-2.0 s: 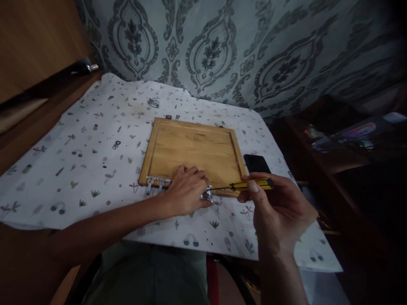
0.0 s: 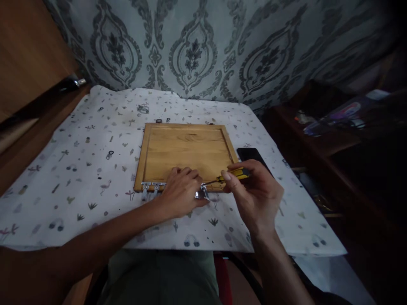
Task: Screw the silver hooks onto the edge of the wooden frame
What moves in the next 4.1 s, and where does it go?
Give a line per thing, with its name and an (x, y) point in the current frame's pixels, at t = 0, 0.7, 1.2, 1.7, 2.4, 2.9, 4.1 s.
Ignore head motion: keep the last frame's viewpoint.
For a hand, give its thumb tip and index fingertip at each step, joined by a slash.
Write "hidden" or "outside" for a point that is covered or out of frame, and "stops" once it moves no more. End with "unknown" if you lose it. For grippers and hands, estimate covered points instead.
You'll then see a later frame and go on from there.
yellow and black screwdriver: (225, 177) (228, 172) (225, 168) (222, 170) (231, 178) (227, 176) (224, 171)
right hand: (221, 171)/(228, 171) (215, 164)/(224, 173) (228, 147)/(215, 162) (228, 138)/(225, 164) (253, 144)/(247, 173) (242, 146)/(238, 174) (248, 156)/(225, 161)

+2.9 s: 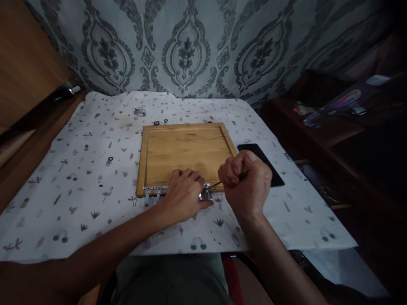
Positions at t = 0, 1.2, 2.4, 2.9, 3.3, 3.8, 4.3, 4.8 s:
yellow and black screwdriver: (229, 178) (225, 173) (229, 180) (225, 179) (223, 179) (225, 174) (227, 180) (234, 185)
right hand: (242, 146)/(241, 175) (250, 156)/(226, 162) (261, 142)/(229, 170) (245, 157)/(228, 171) (234, 161)/(230, 183) (245, 149)/(226, 165) (221, 178)/(220, 158) (226, 182)/(232, 169)

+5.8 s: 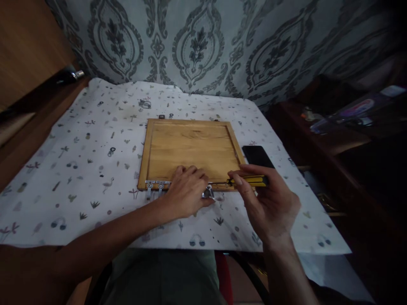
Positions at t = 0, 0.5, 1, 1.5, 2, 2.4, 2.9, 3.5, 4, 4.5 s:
yellow and black screwdriver: (239, 181) (237, 179) (232, 171) (232, 176) (246, 179) (241, 178) (239, 178) (240, 178) (243, 179) (245, 182)
left hand: (214, 202)/(204, 187) (214, 200)/(205, 186) (215, 201)/(204, 187) (214, 200)/(202, 188) (214, 201)/(203, 187) (215, 201)/(204, 187) (214, 202)/(203, 186) (209, 190)/(202, 185) (220, 203)/(205, 188) (217, 200)/(206, 189)
right hand: (233, 176)/(237, 168) (230, 168)/(230, 180) (240, 141)/(232, 172) (251, 147)/(231, 174) (272, 144)/(253, 175) (262, 145)/(247, 175) (255, 147)/(237, 175) (254, 147)/(236, 174) (257, 148)/(237, 176) (261, 153)/(242, 180)

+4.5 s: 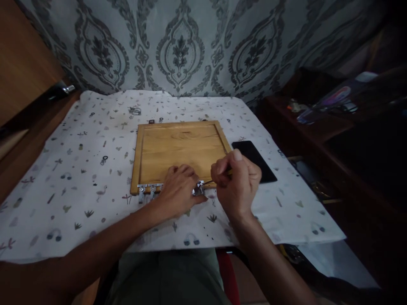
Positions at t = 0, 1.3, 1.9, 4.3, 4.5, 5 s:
yellow and black screwdriver: (223, 176) (217, 171) (217, 175) hidden hidden (212, 178)
right hand: (233, 148)/(222, 175) (234, 140)/(226, 170) (236, 164)/(218, 167) unknown

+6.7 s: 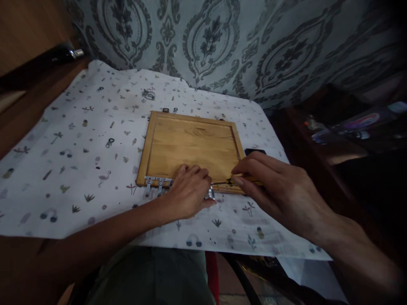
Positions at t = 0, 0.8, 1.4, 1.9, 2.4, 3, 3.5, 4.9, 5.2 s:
yellow and black screwdriver: (239, 180) (240, 177) (238, 180) (239, 181) (249, 184) (243, 180) (254, 172) (244, 178) (244, 178)
left hand: (215, 202)/(205, 189) (214, 202)/(204, 188) (216, 202)/(207, 186) (215, 202)/(205, 187) (215, 202)/(204, 187) (216, 201)/(205, 188) (237, 170)/(246, 158) (249, 170)/(248, 169) (251, 174)/(246, 173)
right hand: (235, 177)/(234, 182) (309, 141)/(257, 177) (261, 161)/(247, 186) (260, 148)/(246, 182) (276, 153)/(259, 189) (267, 149)/(252, 181) (307, 163)/(250, 137) (223, 196)/(230, 171) (212, 202)/(226, 174)

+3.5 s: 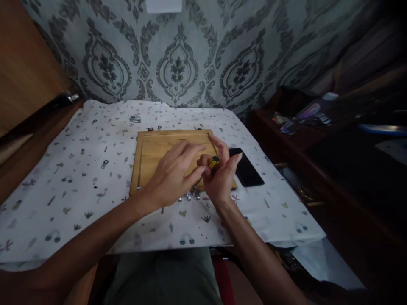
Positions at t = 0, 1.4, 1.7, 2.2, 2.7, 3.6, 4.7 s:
yellow and black screwdriver: (212, 165) (208, 171) (208, 171) (209, 170) (205, 171) (205, 171) (208, 173)
left hand: (201, 166)/(206, 156) (210, 164)/(211, 164) (211, 167)/(210, 167) (208, 161)/(212, 158) (206, 162)/(209, 159) (207, 163)/(210, 160) (235, 146)/(217, 158)
right hand: (237, 151)/(206, 140) (207, 193)/(205, 169) (197, 200)/(202, 173) (197, 198)/(200, 174) (196, 198)/(199, 176) stops

